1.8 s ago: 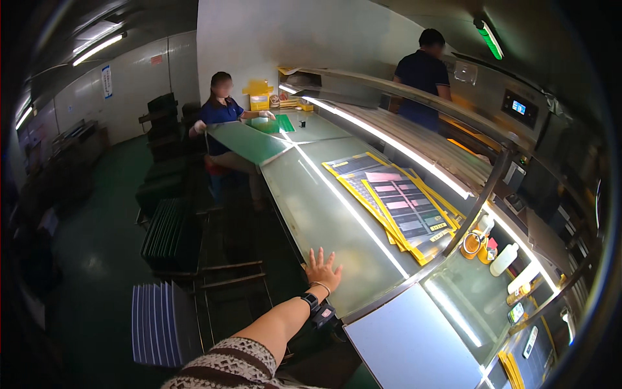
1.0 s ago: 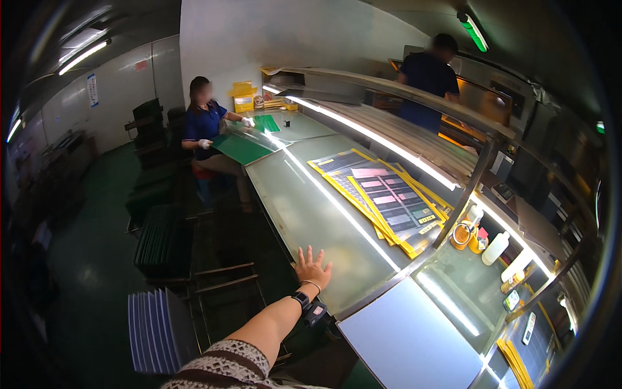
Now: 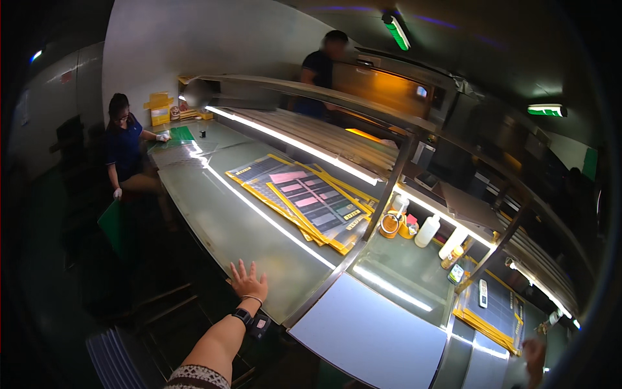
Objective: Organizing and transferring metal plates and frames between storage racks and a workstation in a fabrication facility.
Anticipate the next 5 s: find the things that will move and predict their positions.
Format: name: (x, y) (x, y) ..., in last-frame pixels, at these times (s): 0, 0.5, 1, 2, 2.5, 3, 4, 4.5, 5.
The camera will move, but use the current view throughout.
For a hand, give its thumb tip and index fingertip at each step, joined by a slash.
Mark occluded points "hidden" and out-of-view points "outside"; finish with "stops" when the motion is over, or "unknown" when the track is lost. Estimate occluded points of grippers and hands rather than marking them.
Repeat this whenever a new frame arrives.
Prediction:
pale blue copper-edged plate: hidden hidden (325, 140) (223, 268) (227, 274) (232, 278) (230, 253) (237, 267) (237, 267)
clear film with black block pattern: hidden hidden (325, 140) (222, 268) (227, 274) (232, 277) (327, 307) (368, 337) (375, 340)
left hand: (261, 277)/(250, 263) (264, 276)/(252, 262) (266, 282)/(254, 269) (201, 295)/(215, 291) (189, 304)/(208, 295) (181, 300)/(203, 293) (216, 255)/(250, 267) (303, 284)/(302, 288) (314, 281)/(314, 282)
right hand: (523, 343)/(522, 343) (384, 183)/(384, 175) (339, 166)/(338, 156) (234, 347)/(229, 326) (234, 353)/(233, 338) (225, 347)/(224, 339) (429, 343)/(430, 338) outside outside

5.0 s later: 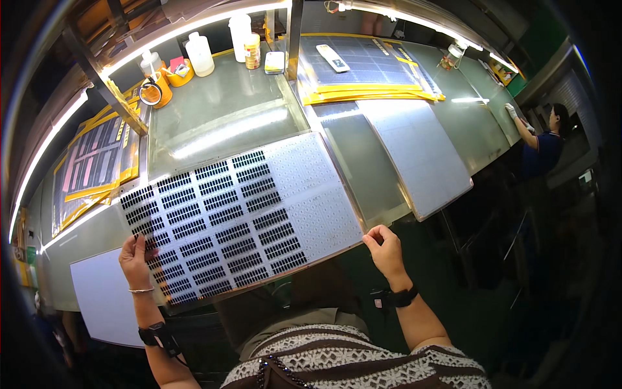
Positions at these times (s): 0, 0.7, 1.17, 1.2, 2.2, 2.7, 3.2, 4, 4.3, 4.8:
pale blue copper-edged plate: (257, 214) (257, 214) (257, 214) (257, 214) (266, 219) (263, 222) (246, 229) (245, 217) (180, 327) (180, 327)
pale blue copper-edged plate: (109, 297) (109, 297) (109, 297) (109, 297) (109, 297) (109, 297) (109, 297) (110, 302) (56, 277) (103, 321)
clear film with black block pattern: (241, 221) (245, 221) (247, 220) (248, 220) (266, 219) (264, 222) (247, 228) hidden hidden hidden
left hand: (139, 236)/(142, 234) (154, 204)/(149, 204) (160, 200)/(161, 190) (160, 200)/(161, 190) (177, 203)/(164, 190) (195, 255)/(164, 245) (172, 294)/(183, 296) (132, 329)/(129, 324) (116, 329)/(107, 310) (124, 356)/(116, 322)
right hand: (367, 236)/(370, 238) (371, 234)/(376, 236) (373, 234)/(377, 236) (372, 234)/(377, 235) (346, 154)/(334, 138) (392, 245)/(380, 231) (372, 209)/(363, 209) (337, 144)/(332, 146) (118, 236)/(113, 204) (168, 341)/(154, 341)

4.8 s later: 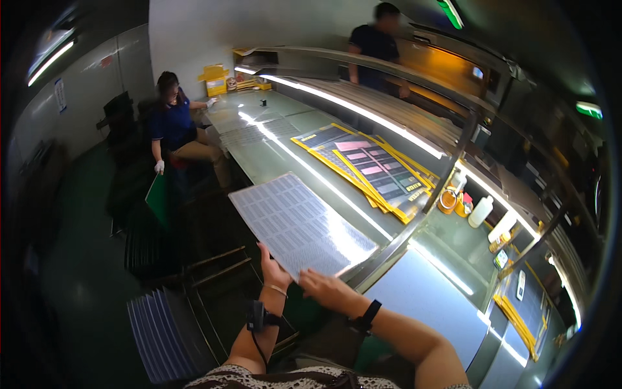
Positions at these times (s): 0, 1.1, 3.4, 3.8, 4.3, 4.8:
pale blue copper-edged plate: (301, 226) (263, 216) (191, 327) hidden hidden hidden
clear film with fine grey pattern: (301, 226) (264, 218) (437, 278) (411, 327) (415, 332) (434, 324)
left hand: (253, 242)/(282, 232) (274, 261)/(273, 257) (257, 306)/(245, 305) (318, 278)/(336, 301) (328, 296)/(328, 290) (350, 294)/(351, 286)
right hand: (308, 293)/(304, 280) (321, 286)/(310, 270) (547, 291)/(549, 277) (441, 385)/(438, 377) outside outside

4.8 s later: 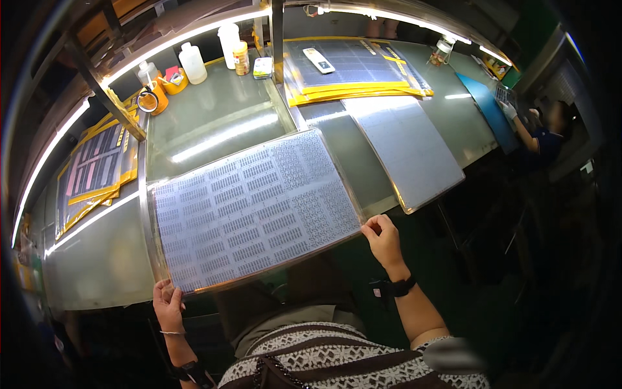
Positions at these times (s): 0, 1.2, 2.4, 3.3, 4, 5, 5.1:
pale blue copper-edged plate: (255, 209) (255, 209) (254, 208) (253, 226) (229, 149) (190, 8) (190, 8)
clear film with fine grey pattern: (255, 211) (237, 217) (254, 208) (252, 227) (233, 146) (190, 8) (190, 8)
left hand: (175, 289)/(169, 283) (185, 290)/(173, 284) (179, 197)/(162, 187) (203, 309)/(216, 311) (104, 259)/(120, 257) (150, 271)/(142, 272) (151, 269)/(142, 270)
right hand: (364, 228)/(368, 228) (369, 223)/(373, 224) (328, 147)/(315, 132) (368, 224)/(356, 224) (401, 191)/(389, 177) (67, 128)/(65, 119) (70, 123)/(68, 116)

